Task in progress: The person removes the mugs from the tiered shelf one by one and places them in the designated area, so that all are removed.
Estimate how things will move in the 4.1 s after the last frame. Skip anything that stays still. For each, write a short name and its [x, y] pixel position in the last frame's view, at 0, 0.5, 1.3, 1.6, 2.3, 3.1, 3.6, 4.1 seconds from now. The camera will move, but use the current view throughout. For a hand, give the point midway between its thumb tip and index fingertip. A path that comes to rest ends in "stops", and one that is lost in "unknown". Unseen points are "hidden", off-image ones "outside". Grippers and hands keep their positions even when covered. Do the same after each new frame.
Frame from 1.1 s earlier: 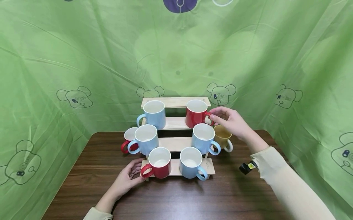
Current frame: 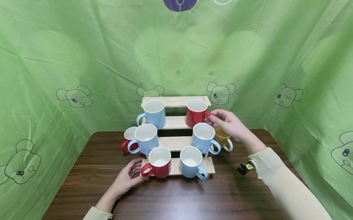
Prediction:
red mug: [197, 114] [196, 114] [197, 113] [197, 113] [199, 113] [200, 108] [210, 98] [218, 97]
right hand: [209, 118] [209, 118] [210, 118] [210, 117] [211, 116] [213, 112] [223, 105] [232, 105]

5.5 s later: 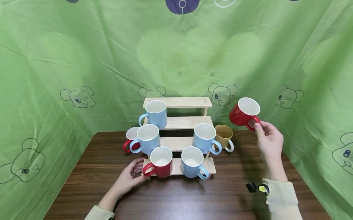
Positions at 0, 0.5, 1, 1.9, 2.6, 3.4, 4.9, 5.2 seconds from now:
red mug: [245, 112] [250, 118] [251, 122] [247, 130] [244, 134] [244, 135] stops
right hand: [256, 123] [261, 129] [261, 132] [257, 138] [255, 141] [254, 143] [251, 145] [252, 146]

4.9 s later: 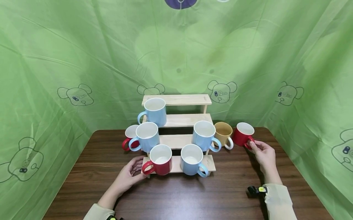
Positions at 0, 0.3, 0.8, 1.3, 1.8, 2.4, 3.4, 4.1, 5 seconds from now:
left hand: [144, 167] [144, 167] [144, 167] [144, 167] [144, 167] [144, 167] [144, 167] [144, 166] [132, 161]
right hand: [251, 143] [251, 143] [252, 144] [256, 140] [240, 148] [217, 155] [210, 163] stops

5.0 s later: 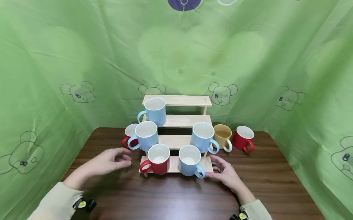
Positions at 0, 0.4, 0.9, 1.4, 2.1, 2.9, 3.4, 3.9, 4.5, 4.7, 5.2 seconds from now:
left hand: [130, 159] [121, 136] [128, 118] [136, 114] [139, 114] [141, 116] [141, 117] [141, 117] [141, 117] [141, 116] [139, 113]

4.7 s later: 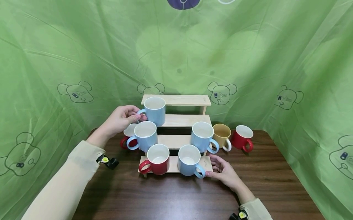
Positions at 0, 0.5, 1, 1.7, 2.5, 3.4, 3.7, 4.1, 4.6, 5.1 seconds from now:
light blue mug: [154, 112] [153, 108] [151, 103] [146, 100] [133, 98] [114, 102] [110, 106] [107, 110] [107, 116] [107, 121]
left hand: [140, 116] [139, 113] [136, 110] [131, 107] [118, 107] [101, 112] [98, 116] [96, 119] [96, 125] [98, 129]

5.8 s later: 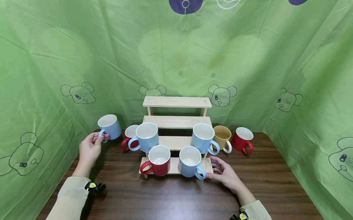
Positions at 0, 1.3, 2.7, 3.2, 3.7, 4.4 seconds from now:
light blue mug: [109, 127] [111, 132] stops
left hand: [101, 135] [103, 140] [103, 143] [102, 144] [102, 144] [94, 137]

